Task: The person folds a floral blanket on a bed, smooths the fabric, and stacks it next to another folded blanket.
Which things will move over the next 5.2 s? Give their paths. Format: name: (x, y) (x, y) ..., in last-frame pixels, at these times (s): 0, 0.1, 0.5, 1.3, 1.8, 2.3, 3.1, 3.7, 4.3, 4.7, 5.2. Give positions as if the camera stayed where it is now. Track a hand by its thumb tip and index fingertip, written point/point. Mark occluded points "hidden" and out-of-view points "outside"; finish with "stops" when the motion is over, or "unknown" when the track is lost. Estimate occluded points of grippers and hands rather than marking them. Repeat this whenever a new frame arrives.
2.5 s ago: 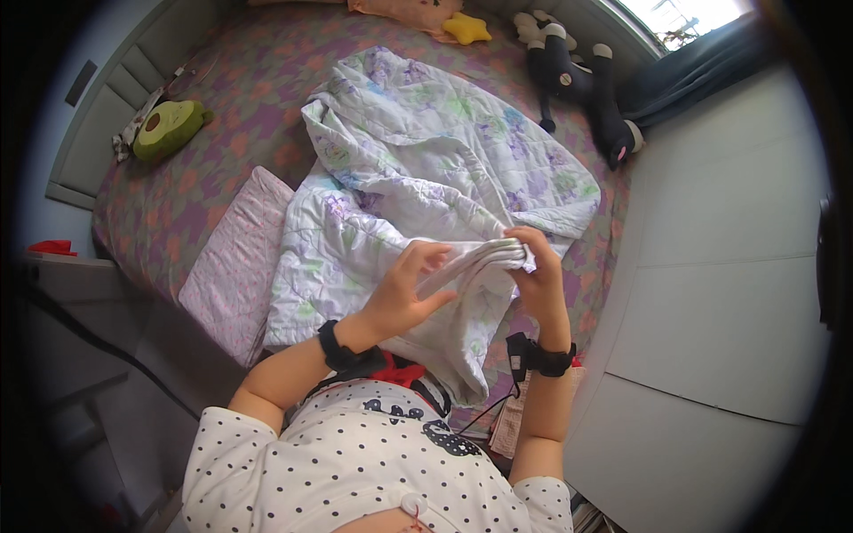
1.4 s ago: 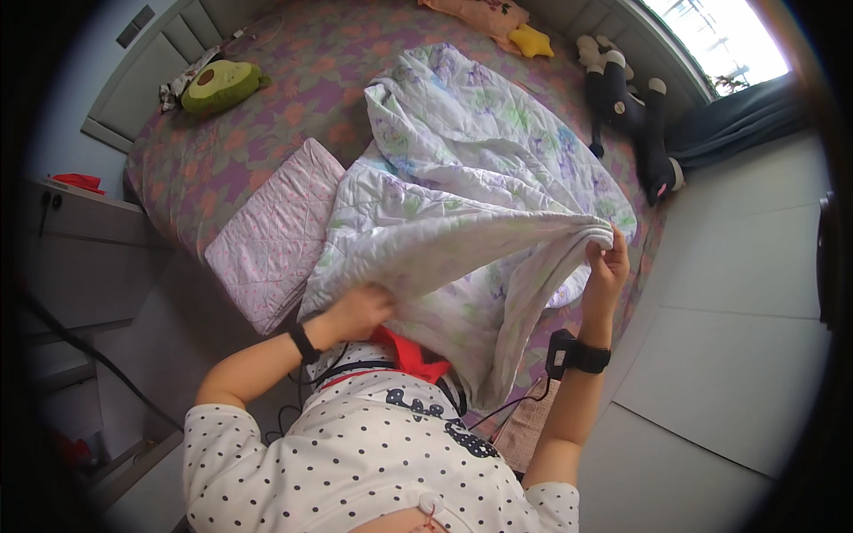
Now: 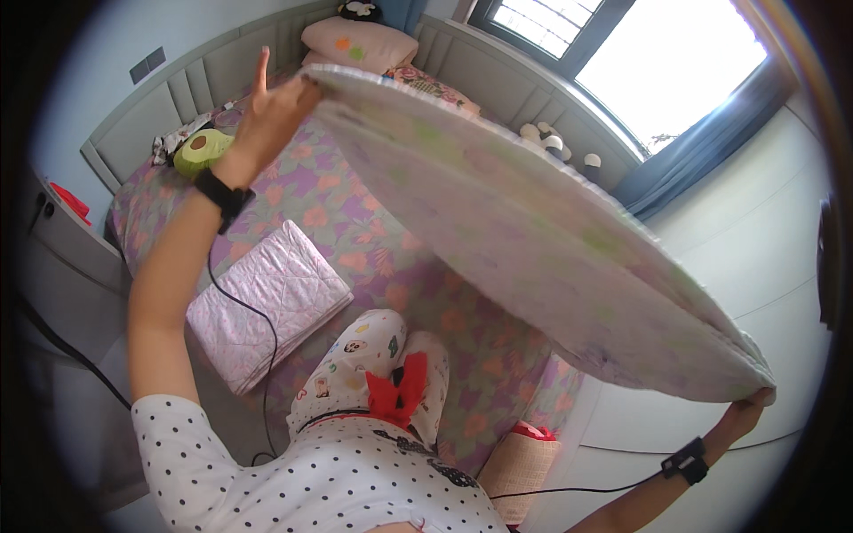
white floral quilted blanket: (533, 233) (569, 196) (508, 254) (655, 39) (461, 233) (452, 239) (461, 249) (489, 233) (490, 213) (479, 235) (471, 242)
left hand: (297, 97)/(319, 79) outside (374, 51)/(378, 46) unknown
right hand: (773, 393)/(766, 373) (791, 409)/(785, 388) (713, 332)/(711, 328) unknown

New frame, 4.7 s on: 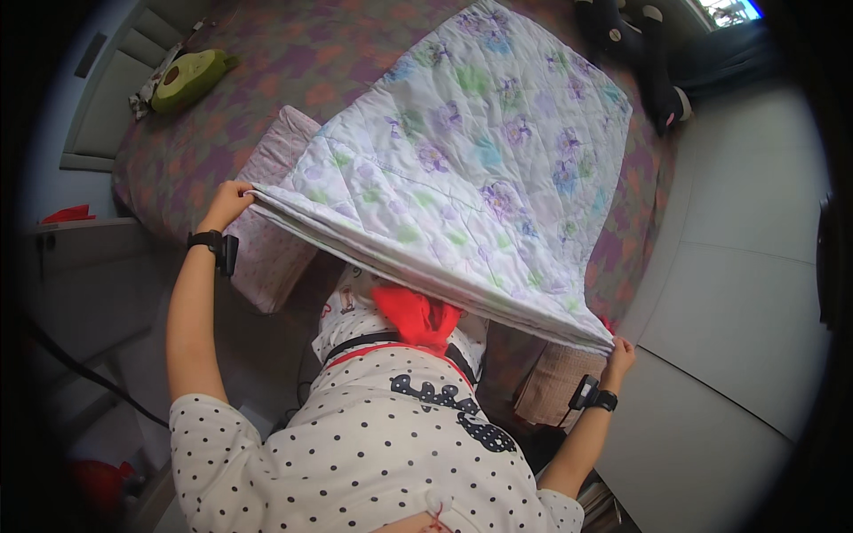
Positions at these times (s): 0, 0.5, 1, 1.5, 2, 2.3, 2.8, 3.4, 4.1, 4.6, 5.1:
white floral quilted blanket: (473, 180) (470, 175) (477, 169) (485, 167) (476, 165) (475, 163) (467, 160) (464, 157) (466, 154) (460, 154) (478, 146)
left hand: (253, 196)/(257, 193) (328, 228)/(337, 213) (415, 285)/(430, 279) (438, 291)/(450, 288) (397, 278)/(421, 271) (368, 267)/(383, 247) (363, 270)/(358, 261) (349, 262)/(352, 237) (311, 234)/(313, 218) (251, 199)/(248, 193) (249, 140)/(250, 131)
right hand: (617, 337)/(618, 337) (574, 337)/(581, 335) (600, 341)/(596, 341) (600, 336)/(597, 339) (601, 333)/(599, 335) (601, 331)/(608, 328) (611, 341)/(615, 334) (605, 341)/(608, 334) (602, 339)/(599, 333) (596, 346)/(597, 334) (603, 331)/(603, 324)

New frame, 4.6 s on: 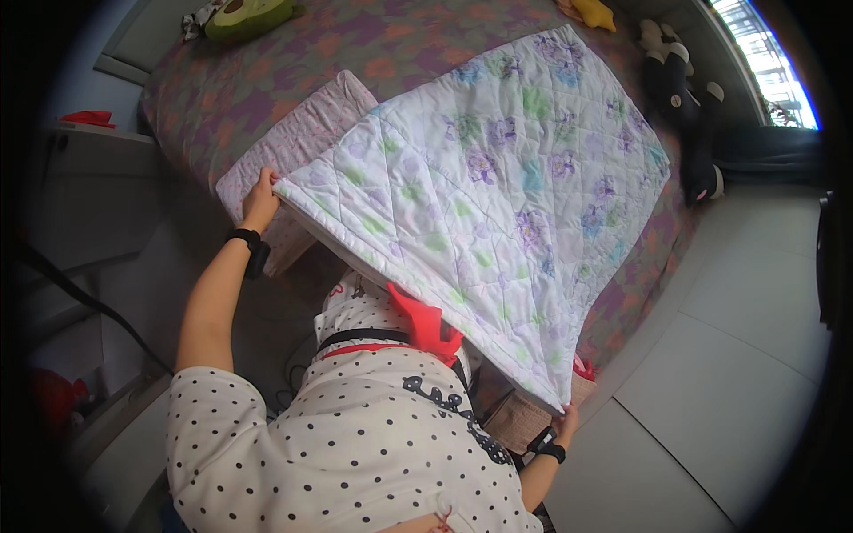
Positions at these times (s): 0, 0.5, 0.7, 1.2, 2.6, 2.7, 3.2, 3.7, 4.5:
white floral quilted blanket: (493, 200) (514, 200) (513, 236) (512, 287) (487, 256) (484, 258) (467, 267) (489, 289) (472, 196)
left hand: (279, 183)/(279, 177) (294, 126)/(298, 117) (240, 70)/(246, 60) (404, 190)/(407, 139) (460, 346)/(459, 337) (458, 348)/(456, 338) (421, 385)/(426, 381) (373, 445)/(369, 439) (275, 291)/(268, 285)
right hand: (567, 407)/(570, 396) (577, 396)/(579, 389) (592, 437)/(606, 417) (528, 396)/(521, 391) (464, 354)/(469, 348) (462, 356)/(466, 348) (506, 304)/(513, 285) (533, 282)/(537, 257) (555, 271)/(559, 260)

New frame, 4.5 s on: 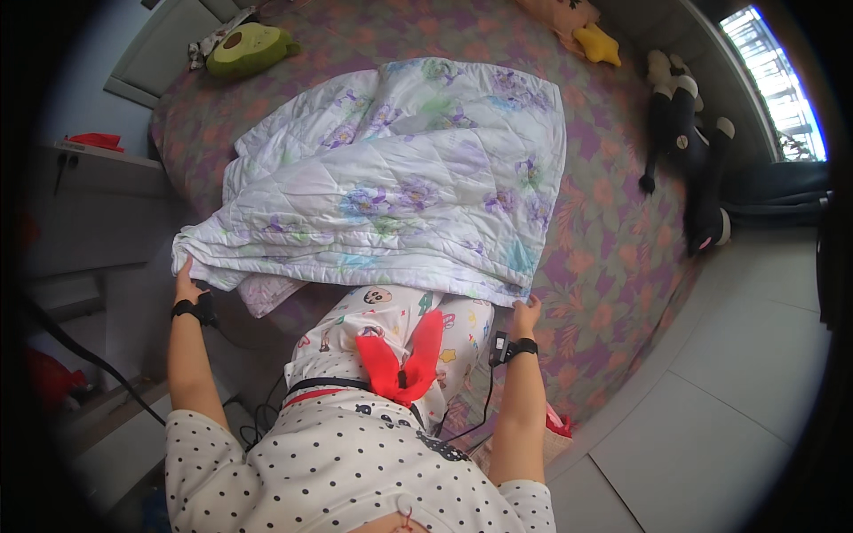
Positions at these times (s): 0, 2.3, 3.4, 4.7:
white floral quilted blanket: (400, 187) (421, 216) (441, 279) (448, 268)
left hand: (186, 254)/(188, 251) (183, 134)/(184, 126) (374, 335)/(383, 320) (344, 288)/(337, 293)
right hand: (510, 300)/(519, 289) (576, 469)/(574, 461) (442, 394)/(454, 384) (443, 415)/(440, 417)

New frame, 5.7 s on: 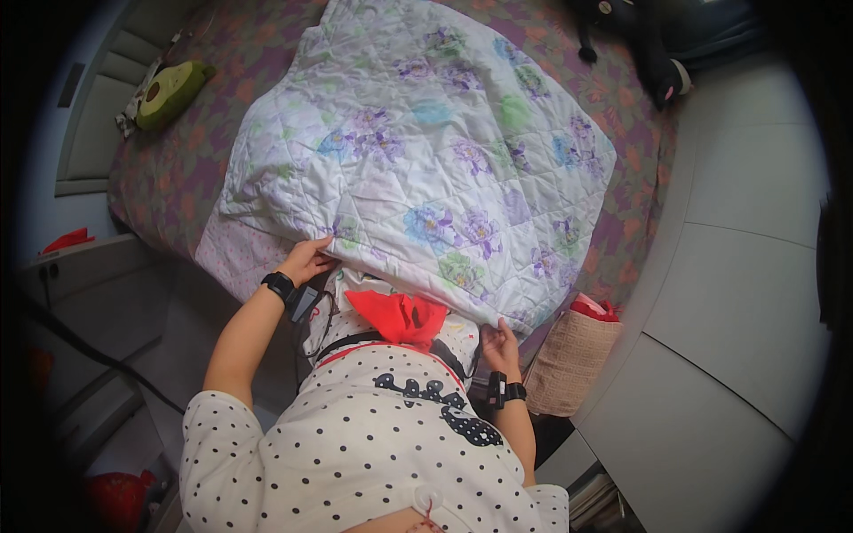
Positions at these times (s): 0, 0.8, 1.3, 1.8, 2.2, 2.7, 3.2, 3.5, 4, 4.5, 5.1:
white floral quilted blanket: (426, 160) (422, 155) (423, 156) (432, 169) (436, 165) (433, 167) (433, 160) (435, 160) (444, 157) (461, 88) (447, 103)
left hand: (330, 238)/(335, 240) (259, 198)/(270, 200) (271, 216)/(267, 218) (283, 205)/(288, 212) (272, 197)/(275, 197) (290, 212)/(295, 218) (304, 213)/(309, 214) (292, 194)/(300, 199) (268, 211)/(241, 218) (540, 244)/(529, 170) (399, 192)/(434, 170)
right hand: (501, 321)/(497, 318) (537, 322)/(527, 316) (522, 328)/(518, 328) (538, 334)/(531, 327) (535, 340)/(528, 338) (529, 334)/(513, 336) (537, 326)/(527, 325) (588, 317)/(579, 310) (564, 345)/(557, 343) (508, 243)/(530, 193) (555, 217)/(550, 194)

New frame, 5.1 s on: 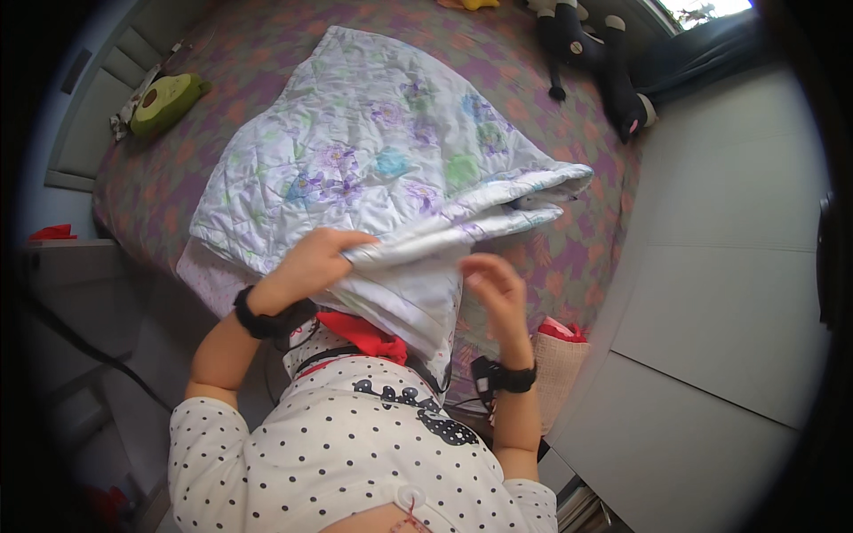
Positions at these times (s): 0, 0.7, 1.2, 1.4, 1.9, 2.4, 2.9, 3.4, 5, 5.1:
white floral quilted blanket: (386, 187) (316, 186) (337, 191) (346, 170) (388, 197) (390, 204) (369, 213) (367, 200) (422, 187) (423, 187)
left hand: (343, 262)/(373, 244) (74, 257)/(78, 243) (77, 264)/(82, 256) (97, 269)/(102, 255) (511, 351)/(533, 327) (494, 368)/(510, 367) (238, 244)/(223, 252) (224, 229)/(220, 218) (402, 285)/(407, 263) (401, 285)/(406, 263)
right hand: (474, 284)/(471, 265) (537, 191)/(535, 180) (579, 237)/(592, 216) (653, 214)/(651, 186) (571, 282)/(547, 280) (498, 364)/(515, 352) (577, 365)/(583, 354) (573, 414)/(571, 412) (406, 283)/(444, 250) (406, 283)/(445, 250)

